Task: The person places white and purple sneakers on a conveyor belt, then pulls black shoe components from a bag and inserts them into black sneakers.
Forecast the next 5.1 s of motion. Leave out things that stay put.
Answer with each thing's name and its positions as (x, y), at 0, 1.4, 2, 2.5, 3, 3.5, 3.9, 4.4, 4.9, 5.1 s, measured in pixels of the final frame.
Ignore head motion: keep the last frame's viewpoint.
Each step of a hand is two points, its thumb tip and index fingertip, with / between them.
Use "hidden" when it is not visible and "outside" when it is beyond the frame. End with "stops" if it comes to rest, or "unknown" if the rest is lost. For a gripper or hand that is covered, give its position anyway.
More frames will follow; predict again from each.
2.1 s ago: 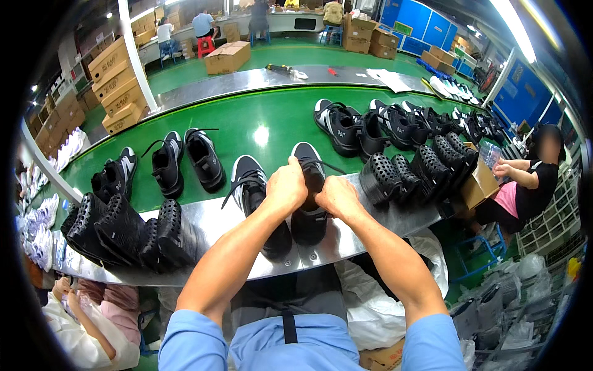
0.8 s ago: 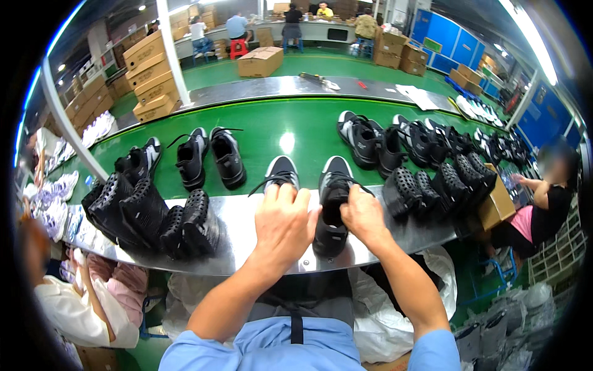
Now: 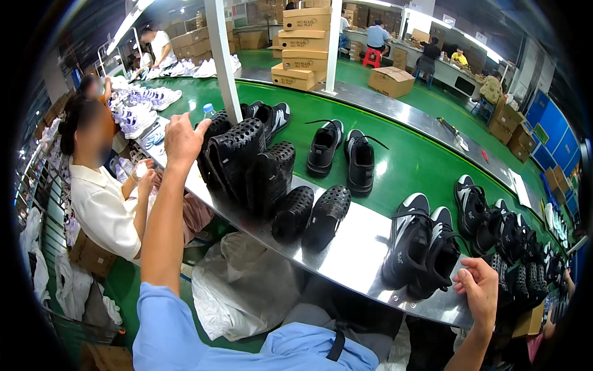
black and white sneaker (left foot): (407, 241) (415, 242) (417, 250) (407, 252) (407, 249) (401, 245) (420, 248) (368, 300) (345, 333) (342, 334)
black perforated shoe insert: (211, 130) (443, 275) (430, 239) hidden hidden hidden hidden hidden hidden hidden
left hand: (208, 122)/(192, 117) (419, 232)/(421, 220) (425, 227)/(419, 226) (427, 230)/(427, 225) (411, 237)/(417, 218) (422, 252)/(417, 250) (419, 252)/(400, 224) (318, 313)/(342, 277) (317, 324)/(355, 301) (316, 324)/(356, 305)
right hand: (461, 270)/(462, 264) (451, 289)/(459, 288) (425, 257)/(436, 255) (413, 255)/(418, 251) (416, 252)/(430, 247) (414, 258)/(423, 260) (426, 272)/(431, 267) (409, 324)/(416, 307) (366, 334)/(369, 334) (360, 331)/(364, 333)

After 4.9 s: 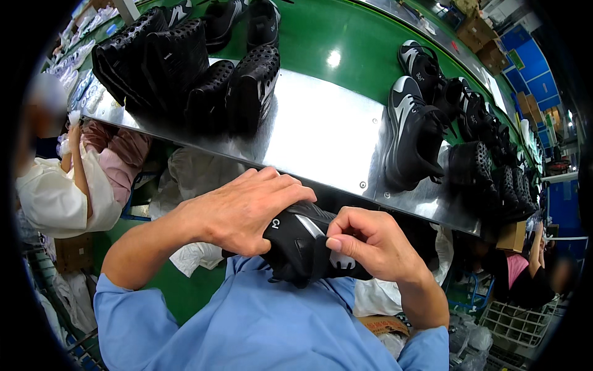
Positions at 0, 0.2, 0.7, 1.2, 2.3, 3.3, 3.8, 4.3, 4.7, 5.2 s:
black and white sneaker (right foot): (412, 136) (412, 136) (412, 136) (412, 136) (412, 136) (408, 138) (402, 134) (403, 134) (426, 136) (398, 134)
black and white sneaker (left foot): (301, 243) (298, 245) (293, 250) (286, 216) (334, 99) (334, 99) (334, 99) (334, 99) (334, 99) (337, 107)
left hand: (262, 237)/(305, 196) (261, 237)/(309, 201) (261, 242)/(310, 204) (232, 234)/(250, 179) (292, 121)/(276, 122) (395, 131)/(374, 125) (385, 116)/(365, 121) (392, 129)/(375, 131) (404, 127)/(411, 118) (321, 165)/(341, 153)
right hand: (328, 244)/(333, 242) (319, 240)/(326, 241) (304, 239)/(311, 237) (295, 252)/(314, 239) (413, 143)/(424, 134) (421, 147)/(413, 150) (400, 143)/(393, 148) (388, 146)/(381, 157) (386, 156)/(391, 158) (396, 138)/(405, 124)

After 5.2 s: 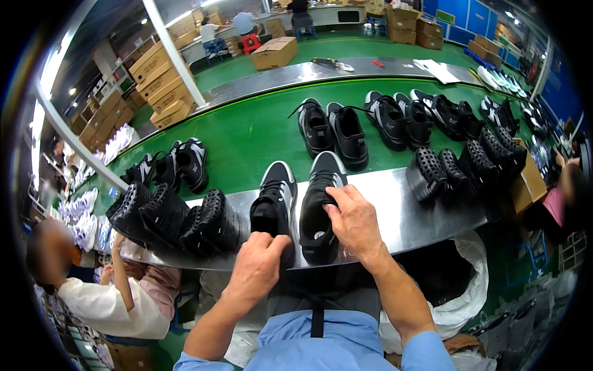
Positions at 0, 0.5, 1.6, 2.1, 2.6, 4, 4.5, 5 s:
black and white sneaker (right foot): (322, 206) (306, 187) (235, 150) stops
black and white sneaker (left foot): (273, 210) (266, 194) (209, 158) stops
black and white sneaker (right foot): (347, 135) (347, 135) (337, 140) (336, 198) (339, 197) (356, 194) (354, 183) (342, 186)
black and white sneaker (left foot): (315, 128) (315, 128) (306, 139) (294, 190) (299, 209) (297, 197) (300, 194) (172, 233)
left hand: (277, 256)/(285, 242) (304, 207)/(289, 197) (347, 158)/(340, 148) (338, 235)/(325, 219) (331, 179)/(328, 169) (348, 190)/(343, 166) (337, 235)/(319, 214) (117, 208)/(108, 214)
right hand: (328, 206)/(330, 191) (365, 207)/(371, 192) (367, 231)/(370, 227) (523, 172)/(528, 173) (516, 152)/(528, 153) (367, 192)/(376, 185) (356, 191)/(371, 184) (380, 186)/(386, 188)

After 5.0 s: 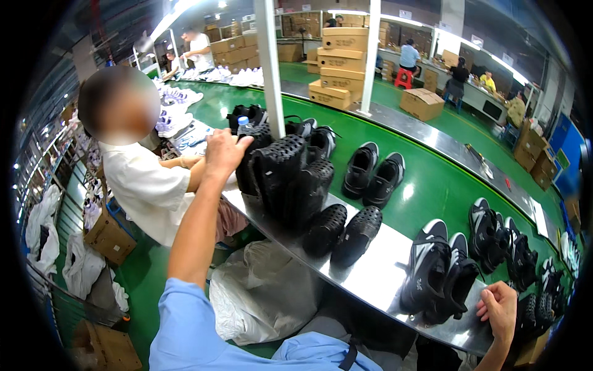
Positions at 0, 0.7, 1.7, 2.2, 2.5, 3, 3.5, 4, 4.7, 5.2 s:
black and white sneaker (left foot): (424, 267) (424, 267) (431, 267) (433, 273) (432, 271) (432, 269) (432, 269) (431, 278) (379, 341) (373, 344)
black perforated shoe insert: (252, 137) (444, 274) (451, 300) (442, 267) hidden hidden hidden hidden hidden hidden
left hand: (248, 139)/(229, 134) (424, 331)/(429, 307) (431, 267)/(436, 258) (439, 248)/(431, 253) (440, 242)/(432, 247) (421, 268)/(428, 243) (429, 274)/(438, 270) (396, 304)/(396, 268) (347, 330)/(379, 317) (344, 333)/(378, 321)
right hand: (484, 292)/(484, 295) (451, 295)/(433, 279) (462, 307)/(468, 309) (442, 281)/(456, 278) (427, 275)/(436, 271) (429, 282)/(443, 279) (427, 281)/(433, 287) (401, 315)/(407, 316) (386, 346)/(386, 347) (375, 343)/(381, 344)

